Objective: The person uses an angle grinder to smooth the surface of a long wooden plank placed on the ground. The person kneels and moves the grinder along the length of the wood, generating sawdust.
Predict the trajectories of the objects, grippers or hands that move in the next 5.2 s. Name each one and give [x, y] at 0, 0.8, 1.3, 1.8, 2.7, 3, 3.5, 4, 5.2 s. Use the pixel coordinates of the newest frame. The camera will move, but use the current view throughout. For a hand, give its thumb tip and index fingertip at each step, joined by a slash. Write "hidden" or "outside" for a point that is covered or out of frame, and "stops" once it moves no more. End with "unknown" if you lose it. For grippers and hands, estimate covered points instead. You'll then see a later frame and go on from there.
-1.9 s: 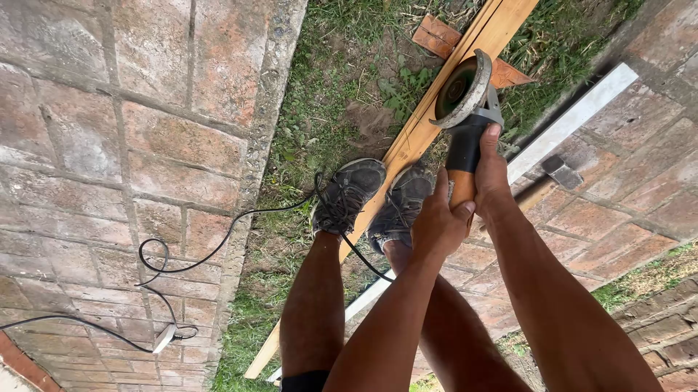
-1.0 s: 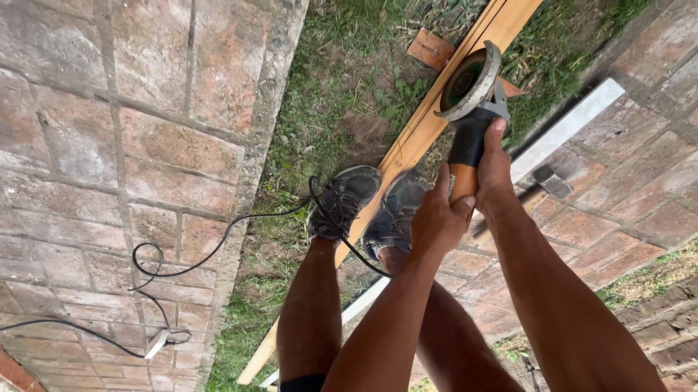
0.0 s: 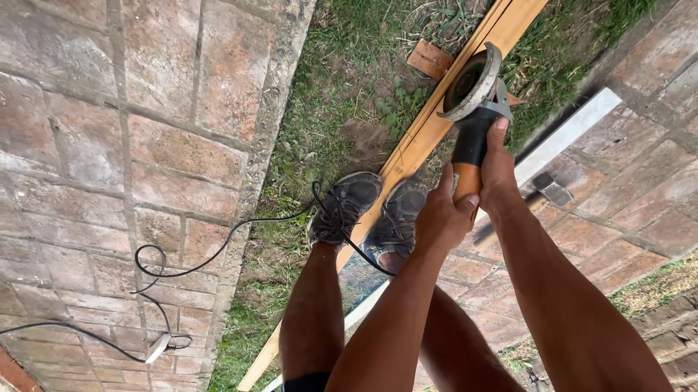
orange and black corded angle grinder: [473, 128] [493, 265] [477, 363] [413, 353] [409, 294] [403, 246] [412, 220] [411, 215] [410, 215]
left hand: [474, 196]/[448, 164] outside/[431, 301] outside outside [400, 382]/[385, 332] [397, 320]/[382, 276] [409, 286]/[392, 246] [410, 280]/[392, 241] [409, 280]/[390, 244]
right hand: [491, 108]/[466, 143] [526, 250]/[479, 252] [518, 358]/[471, 318] [436, 352]/[403, 347] [430, 292]/[418, 288] [420, 242]/[401, 248] [423, 216]/[405, 223] [423, 210]/[403, 220] [424, 208]/[408, 221]

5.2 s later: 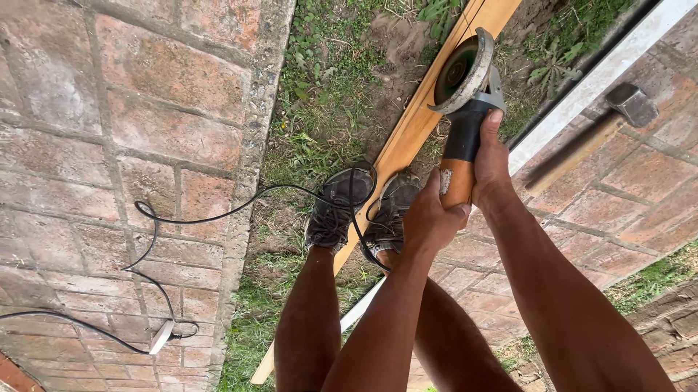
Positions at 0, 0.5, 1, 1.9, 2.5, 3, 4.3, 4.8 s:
orange and black corded angle grinder: [466, 123] [470, 118] [475, 108] [472, 109] [473, 107] [477, 102] [476, 97] [476, 94]
left hand: [468, 208]/[437, 172] [476, 205]/[444, 167] [482, 198]/[447, 161] [479, 196]/[445, 158] [479, 195]/[445, 156] [480, 191]/[448, 154] [479, 188]/[447, 150] [477, 183]/[446, 146]
right hand: [490, 104]/[460, 137] [494, 97]/[461, 132] [498, 86]/[468, 123] [492, 86]/[460, 123] [501, 87]/[465, 124] [503, 82]/[468, 120] [506, 80]/[470, 116] [504, 75]/[469, 113]

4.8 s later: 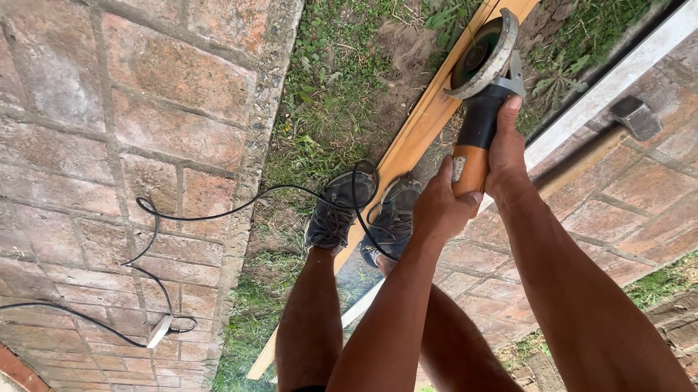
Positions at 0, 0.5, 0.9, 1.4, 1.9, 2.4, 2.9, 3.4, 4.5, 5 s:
orange and black corded angle grinder: [481, 107] [487, 101] [495, 93] [501, 89] [504, 82] [510, 77] [517, 64] [524, 56] [515, 81] [508, 86]
left hand: [478, 195]/[449, 156] [484, 190]/[453, 152] [492, 185]/[459, 146] [497, 181]/[464, 142] [501, 176]/[466, 137] [505, 168]/[470, 131] [511, 159]/[474, 117] [520, 149]/[480, 110] [515, 181]/[480, 138] [508, 180]/[472, 141]
right hand: [509, 89]/[473, 124] [519, 84]/[478, 120] [527, 72]/[486, 111] [532, 66]/[491, 105] [537, 61]/[494, 100] [545, 53]/[497, 91] [563, 49]/[507, 77] [573, 37]/[517, 65] [550, 53]/[504, 97] [541, 62]/[500, 102]

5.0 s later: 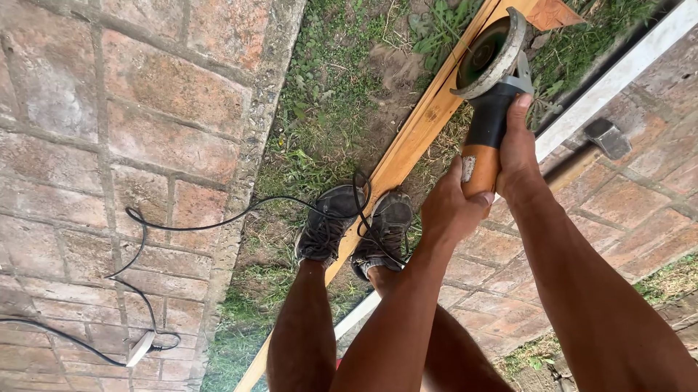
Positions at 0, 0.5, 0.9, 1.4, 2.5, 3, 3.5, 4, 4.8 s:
orange and black corded angle grinder: [490, 107] [484, 99] [487, 97] [497, 86] [444, 171] [438, 174] stops
left hand: [491, 194]/[457, 157] [488, 190]/[457, 153] [488, 185]/[456, 149] [496, 178]/[464, 140] [452, 254]/[423, 213] [444, 252]/[418, 215] stops
right hand: [518, 86]/[482, 122] [515, 78]/[478, 117] [516, 76]/[479, 115] [528, 65]/[486, 101] [462, 154]/[435, 183] [461, 159]/[433, 187] stops

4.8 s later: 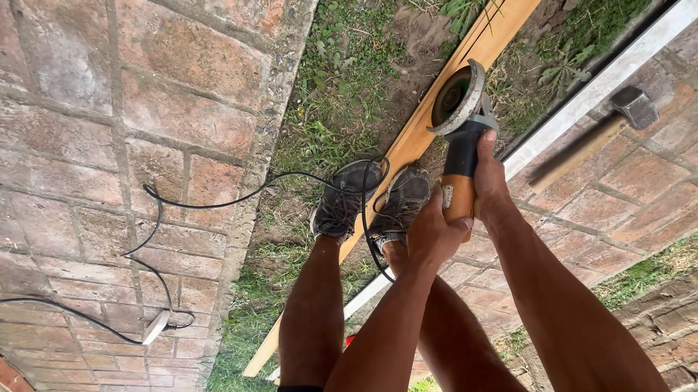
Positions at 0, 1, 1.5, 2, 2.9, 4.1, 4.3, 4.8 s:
orange and black corded angle grinder: [462, 143] [468, 134] [471, 130] [471, 127] [465, 147] [466, 139] [469, 132] [484, 115]
left hand: [470, 221]/[441, 187] [474, 213]/[443, 179] [477, 208]/[446, 174] [477, 207]/[446, 172] [473, 226]/[443, 191] [473, 215]/[443, 182] [477, 210]/[445, 175] [489, 196]/[456, 162]
right hand: [486, 125]/[456, 158] [486, 112]/[456, 149] [494, 110]/[463, 146] [496, 109]/[463, 144] [491, 128]/[457, 161] [489, 121]/[458, 154] [492, 114]/[461, 148] [510, 93]/[473, 129]

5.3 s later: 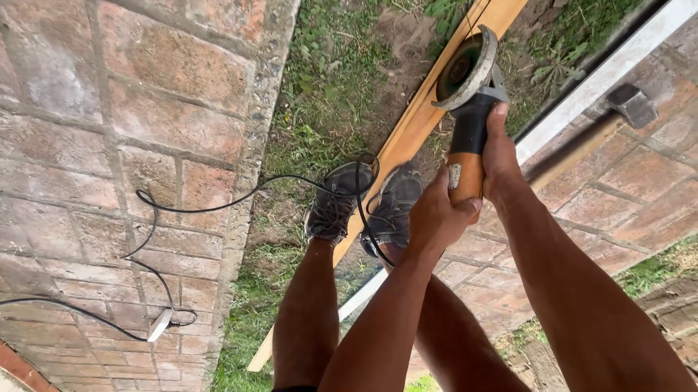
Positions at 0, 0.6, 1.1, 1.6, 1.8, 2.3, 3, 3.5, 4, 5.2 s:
orange and black corded angle grinder: [470, 119] [469, 112] [471, 108] [481, 100] [498, 120] [491, 352] outside outside outside outside
left hand: [479, 202]/[446, 167] [476, 193]/[447, 151] [478, 189]/[444, 151] [487, 190]/[454, 150] [503, 224]/[464, 173] outside outside outside outside outside
right hand: [492, 96]/[462, 133] [505, 99]/[465, 120] [506, 93]/[465, 121] [511, 81]/[472, 114] [520, 90]/[484, 129] [533, 353]/[466, 338] outside outside outside outside

